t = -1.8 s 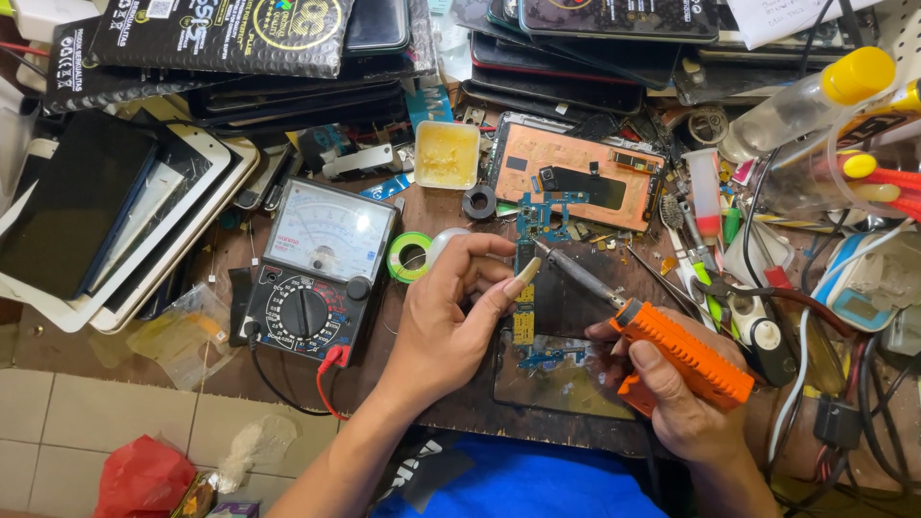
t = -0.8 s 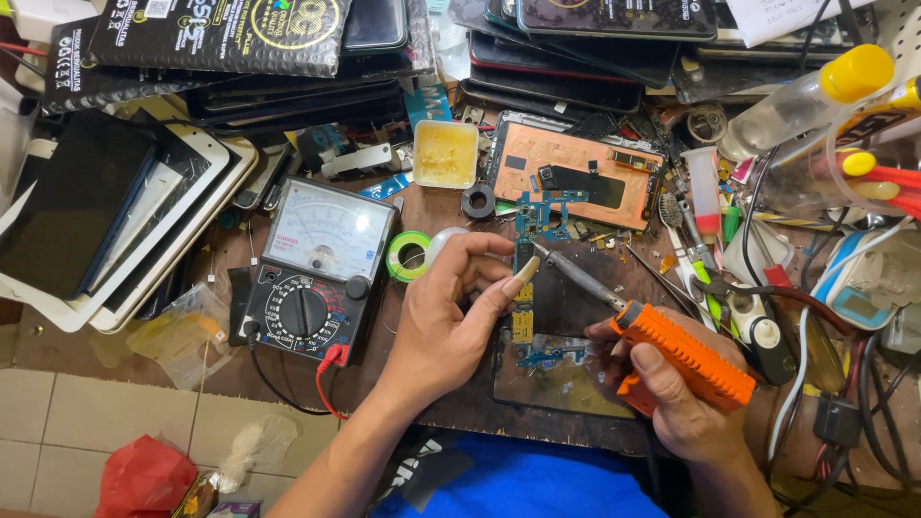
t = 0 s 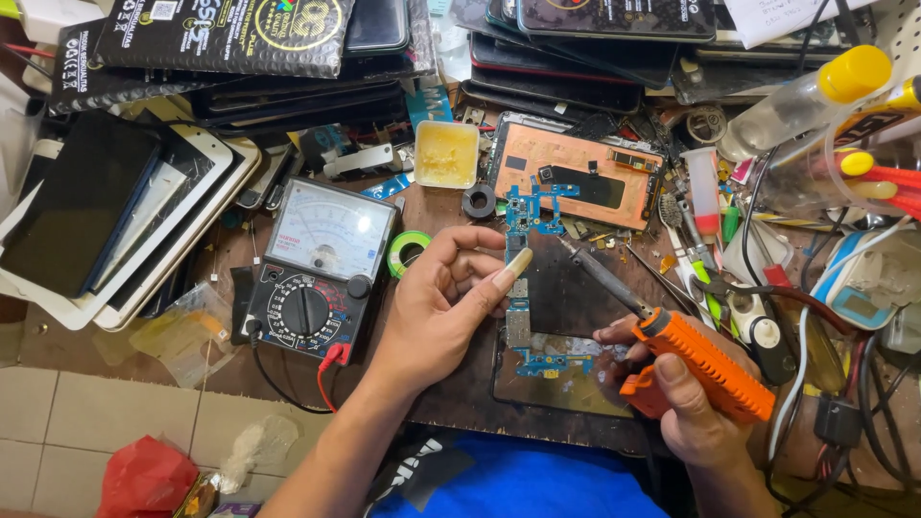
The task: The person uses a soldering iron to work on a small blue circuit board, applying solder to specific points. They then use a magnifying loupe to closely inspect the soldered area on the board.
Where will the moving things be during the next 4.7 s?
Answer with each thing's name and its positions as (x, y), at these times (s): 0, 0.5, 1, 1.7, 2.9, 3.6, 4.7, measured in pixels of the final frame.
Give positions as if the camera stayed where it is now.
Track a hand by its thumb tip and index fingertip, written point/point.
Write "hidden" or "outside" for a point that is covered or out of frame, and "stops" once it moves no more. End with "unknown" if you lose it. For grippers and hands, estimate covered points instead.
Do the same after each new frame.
orange soldering iron: (685, 350) (737, 350) (782, 367) (792, 384) (786, 225) (727, 220) (732, 230)
small blue circuit board: (520, 282) (511, 275) (506, 293) (517, 319) (585, 170) (559, 176) (559, 179)
left hand: (509, 274)/(502, 245) (498, 269)/(494, 241) (491, 288)/(492, 249) (504, 314)/(501, 276) (515, 136)/(495, 114) (505, 168)/(490, 155) (506, 170)/(485, 155)
right hand: (664, 359)/(633, 356) (724, 367)/(673, 352) (763, 376)/(706, 355) (761, 386)/(711, 368) (691, 234)/(715, 218) (652, 230)/(662, 225) (654, 236)/(662, 231)

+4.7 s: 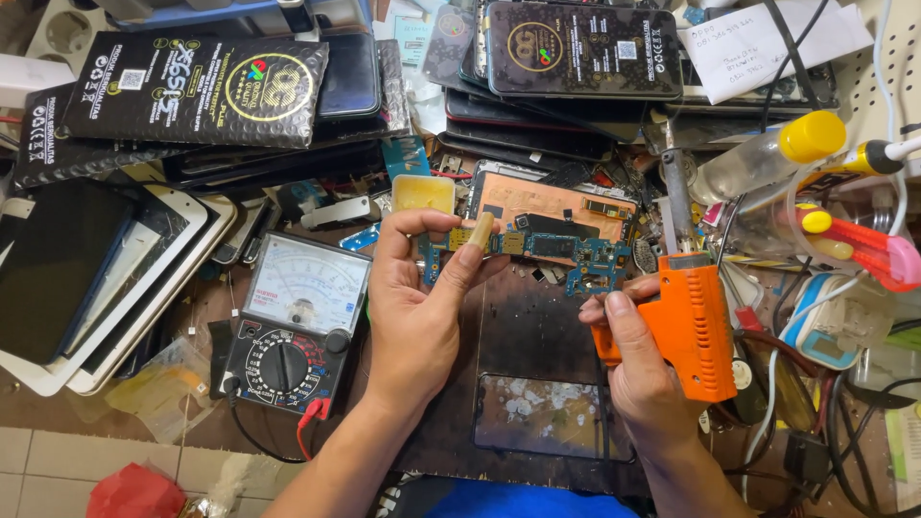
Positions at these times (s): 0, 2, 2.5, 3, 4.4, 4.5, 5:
orange soldering iron: (691, 302) outside hidden hidden hidden hidden hidden
small blue circuit board: (527, 245) (576, 403) (559, 383) (559, 382) (556, 417) (554, 414) (539, 391)
white and black magnifying loupe: (741, 378) (741, 378) (741, 378) (741, 378) (740, 376) (740, 377) (809, 393)
left hand: (472, 243)/(452, 227) (533, 397)/(551, 386) (526, 381)/(534, 368) (524, 381)/(535, 369) (528, 404)/(541, 398) (528, 403)/(540, 396) (510, 385)/(520, 374)

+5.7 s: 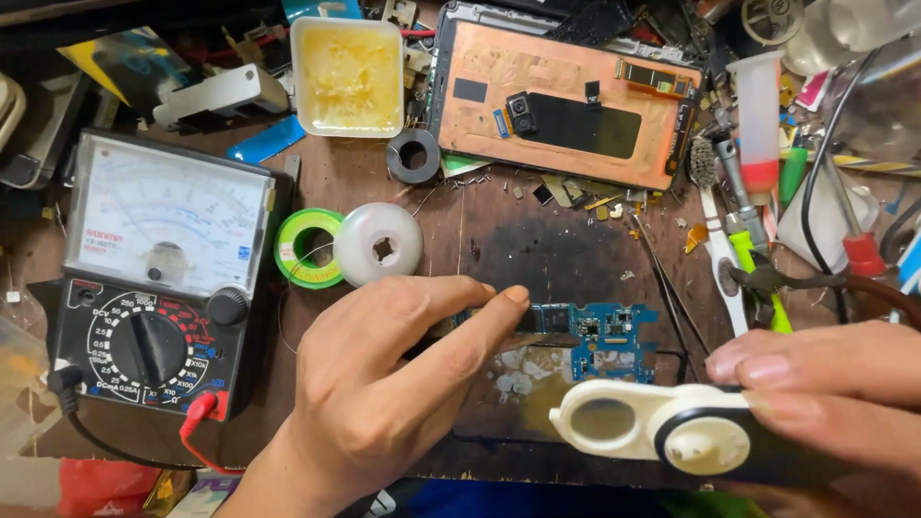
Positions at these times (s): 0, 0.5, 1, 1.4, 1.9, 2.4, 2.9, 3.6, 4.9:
white and black magnifying loupe: (702, 435) (719, 465) (725, 475) (726, 478) (726, 479) (727, 480) (730, 486) stops
right hand: (715, 496)/(773, 392) (809, 450)/(780, 392) (823, 478)/(798, 422) (820, 457)/(788, 401) (823, 456)/(786, 404) (826, 463)/(792, 407) (822, 466)/(789, 409) (839, 470)/(819, 445) (838, 481)/(821, 454)

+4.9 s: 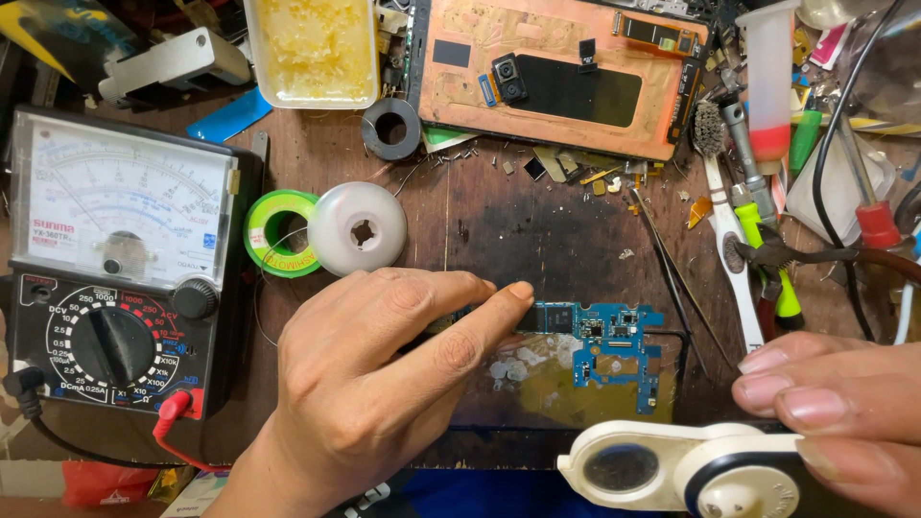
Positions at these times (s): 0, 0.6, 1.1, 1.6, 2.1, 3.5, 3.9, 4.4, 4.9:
right hand: (850, 467)/(834, 441) (844, 466)/(820, 432) (841, 462)/(822, 434) (836, 467)/(816, 435) (837, 465)/(818, 434) (837, 476)/(816, 440) (838, 466)/(805, 423) (836, 444)/(797, 392) (834, 451)/(800, 400)

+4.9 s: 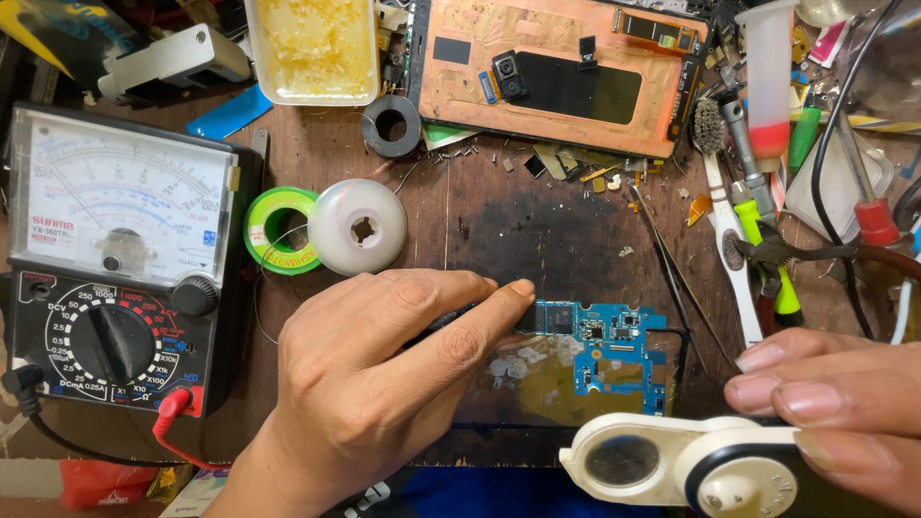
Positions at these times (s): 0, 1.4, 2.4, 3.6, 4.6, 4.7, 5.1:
small blue circuit board: (550, 319) (548, 321) (557, 335) (524, 355) (555, 299) (557, 308) (570, 320)
white and black magnifying loupe: (738, 473) (737, 479) hidden outside outside outside outside
left hand: (491, 316)/(522, 288) (492, 318)/(522, 293) (491, 333)/(520, 307) (491, 353)/(494, 331) (499, 320)/(518, 282) (506, 326)/(521, 284) (522, 327)/(536, 289)

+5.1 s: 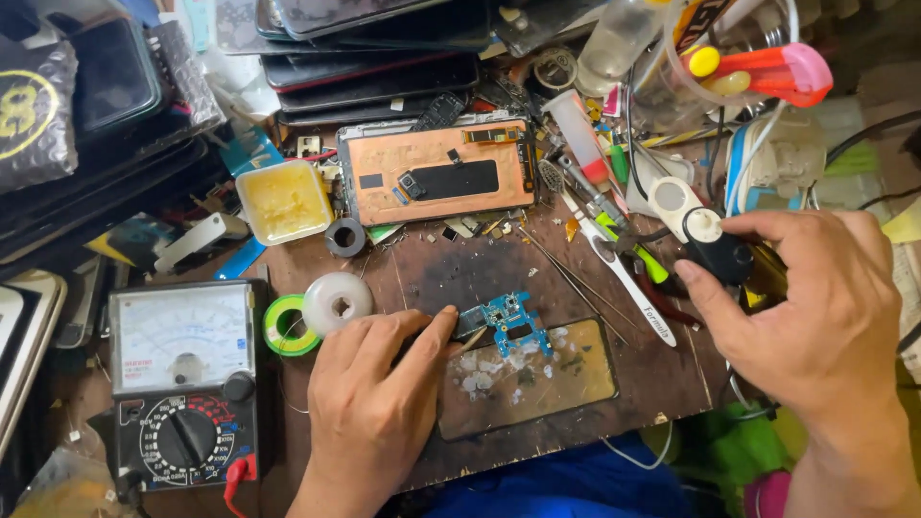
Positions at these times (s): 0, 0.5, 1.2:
white and black magnifying loupe: (702, 230) (694, 265) (711, 269)
left hand: (446, 332)/(449, 306) (429, 339)/(435, 326) (442, 337)/(459, 319)
right hand: (683, 264)/(743, 226) (678, 299)/(737, 224) outside

